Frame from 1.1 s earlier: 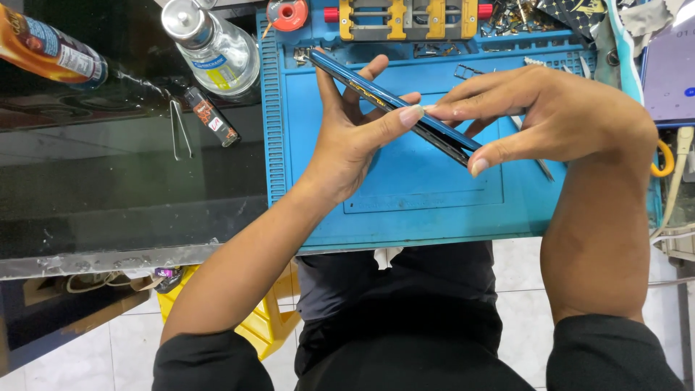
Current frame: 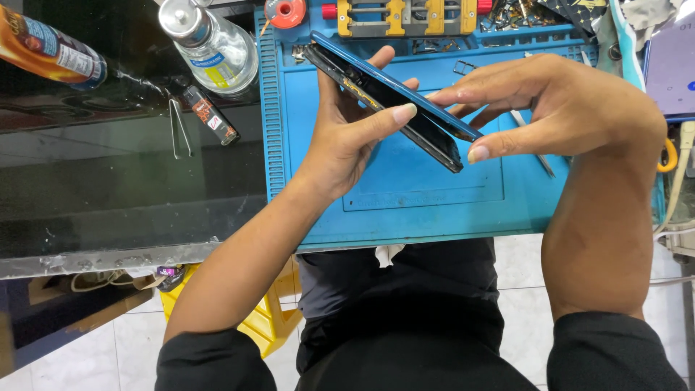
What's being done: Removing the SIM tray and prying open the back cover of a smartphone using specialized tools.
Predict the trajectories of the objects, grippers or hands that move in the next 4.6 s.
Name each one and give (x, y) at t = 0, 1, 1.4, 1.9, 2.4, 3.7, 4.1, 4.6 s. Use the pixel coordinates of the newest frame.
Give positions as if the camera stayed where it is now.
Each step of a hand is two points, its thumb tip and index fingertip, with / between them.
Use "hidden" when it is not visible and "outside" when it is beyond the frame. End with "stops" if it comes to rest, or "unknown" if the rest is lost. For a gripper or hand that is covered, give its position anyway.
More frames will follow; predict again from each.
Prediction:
black smartphone body with white battery: (384, 111) (366, 102) (359, 94) (358, 101) (356, 102) (357, 105) (350, 101) (362, 117)
blue phone back cover: (397, 86) (423, 68) (432, 59) (444, 55) (466, 37) hidden (382, 100) (382, 100)
left hand: (406, 117)/(363, 52) (371, 77)/(383, 57) (258, 62)/(348, 45) (258, 61)/(371, 44) (253, 63)/(378, 29) (255, 62)/(369, 38) (244, 66)/(358, 41) (266, 77)/(364, 68)
right hand: (478, 161)/(432, 104) (484, 137)/(448, 78) (493, 114)/(464, 55) (504, 47)/(495, 36) (528, 10)/(566, 50) unknown

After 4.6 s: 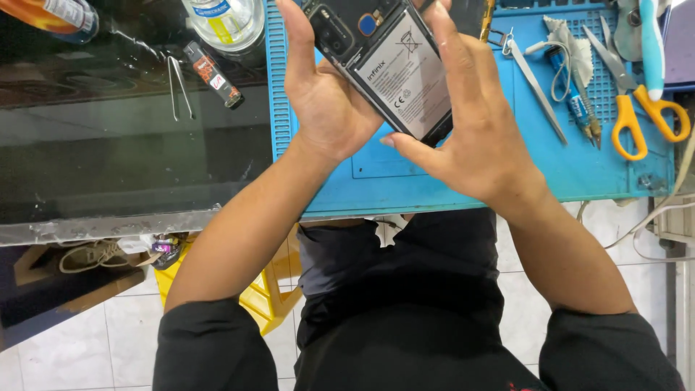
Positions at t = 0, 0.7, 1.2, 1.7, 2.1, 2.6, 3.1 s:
black smartphone body with white battery: (393, 52) (464, 82) (482, 86) (434, 147) stops
left hand: (286, 11)/outside (379, 13)/(421, 20) (412, 60)/(346, 84) (350, 55)/(363, 21) (357, 50)/(367, 15) (348, 22)/(354, 6) (345, 18)/(352, 3)
right hand: (384, 140)/(440, 16) (525, 153)/(483, 91) (577, 67)/(481, 85) (469, 181)/(450, 150) (468, 182)/(442, 157) (597, 91)/(601, 57) (582, 94)/(591, 65)

